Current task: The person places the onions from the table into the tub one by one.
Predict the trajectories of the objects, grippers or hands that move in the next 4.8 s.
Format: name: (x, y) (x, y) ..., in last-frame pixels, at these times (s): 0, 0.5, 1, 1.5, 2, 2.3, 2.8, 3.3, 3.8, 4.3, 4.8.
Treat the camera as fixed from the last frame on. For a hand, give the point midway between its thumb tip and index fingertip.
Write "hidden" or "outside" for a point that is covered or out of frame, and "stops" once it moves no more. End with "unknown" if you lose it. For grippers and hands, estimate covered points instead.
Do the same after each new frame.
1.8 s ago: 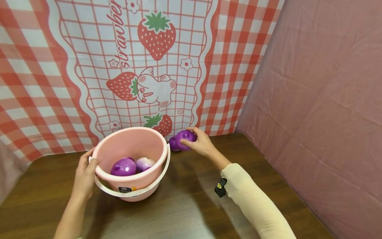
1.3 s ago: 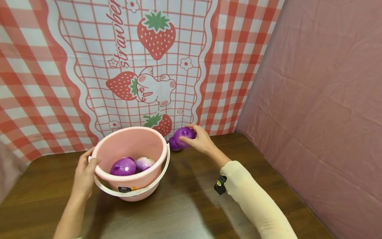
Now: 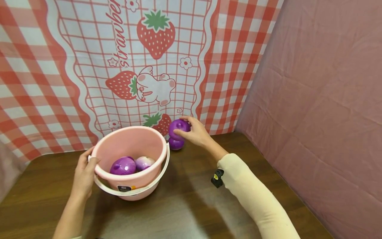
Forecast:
purple onion: (179, 129) (176, 129) (172, 128) (169, 128) (167, 127) (165, 127) (161, 128) (156, 129) (153, 130) (150, 131) (148, 133)
right hand: (181, 124) (178, 123) (173, 123) (171, 122) (169, 121) (167, 121) (163, 122) (159, 123) (155, 125) (152, 127) (149, 127)

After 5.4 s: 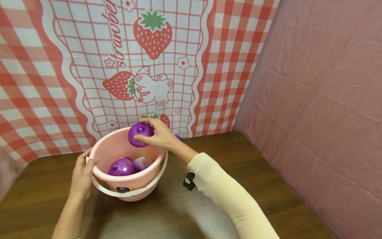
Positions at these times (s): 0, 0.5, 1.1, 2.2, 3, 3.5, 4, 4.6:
purple onion: (141, 135) (140, 135) (137, 153) stops
purple onion: (178, 139) (178, 139) (178, 139) (178, 139) (178, 139) (178, 139) (178, 139) (168, 137)
right hand: (143, 129) (141, 130) (143, 129) (169, 123) (181, 132) (182, 135) (181, 137) (180, 139)

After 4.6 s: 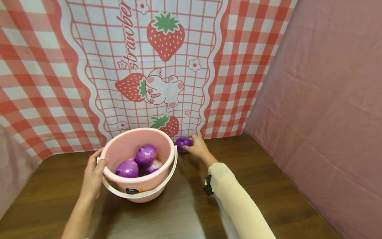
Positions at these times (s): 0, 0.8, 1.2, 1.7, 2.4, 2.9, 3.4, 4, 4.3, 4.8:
purple onion: (184, 144) (182, 144) (182, 144) (181, 144) (181, 144) (181, 146) (184, 146) (191, 145) (191, 144) (191, 142)

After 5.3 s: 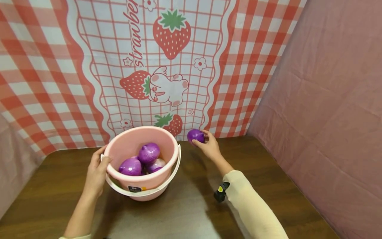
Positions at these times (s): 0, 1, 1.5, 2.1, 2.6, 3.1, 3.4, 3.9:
purple onion: (196, 137) (201, 131) (202, 126) (202, 124) (201, 121) (197, 120) stops
right hand: (201, 135) (206, 129) (207, 125) (207, 122) (206, 120) (203, 119) stops

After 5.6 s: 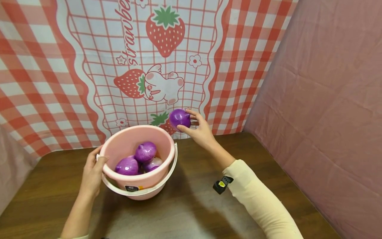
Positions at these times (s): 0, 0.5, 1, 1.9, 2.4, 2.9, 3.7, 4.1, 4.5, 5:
purple onion: (180, 120) (174, 124) (168, 127) (160, 130) (155, 132) (147, 137) (145, 143) (143, 147) (140, 145) (138, 145)
right hand: (185, 118) (180, 122) (175, 126) (166, 129) (162, 131) (154, 135) (151, 142) (148, 145) (144, 142) (140, 143)

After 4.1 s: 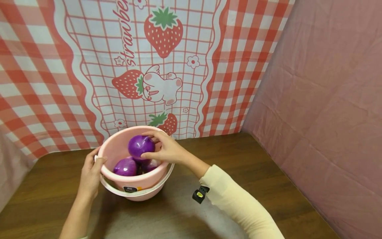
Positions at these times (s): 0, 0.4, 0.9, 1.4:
right hand: (146, 145) (142, 143) (138, 143) (139, 140)

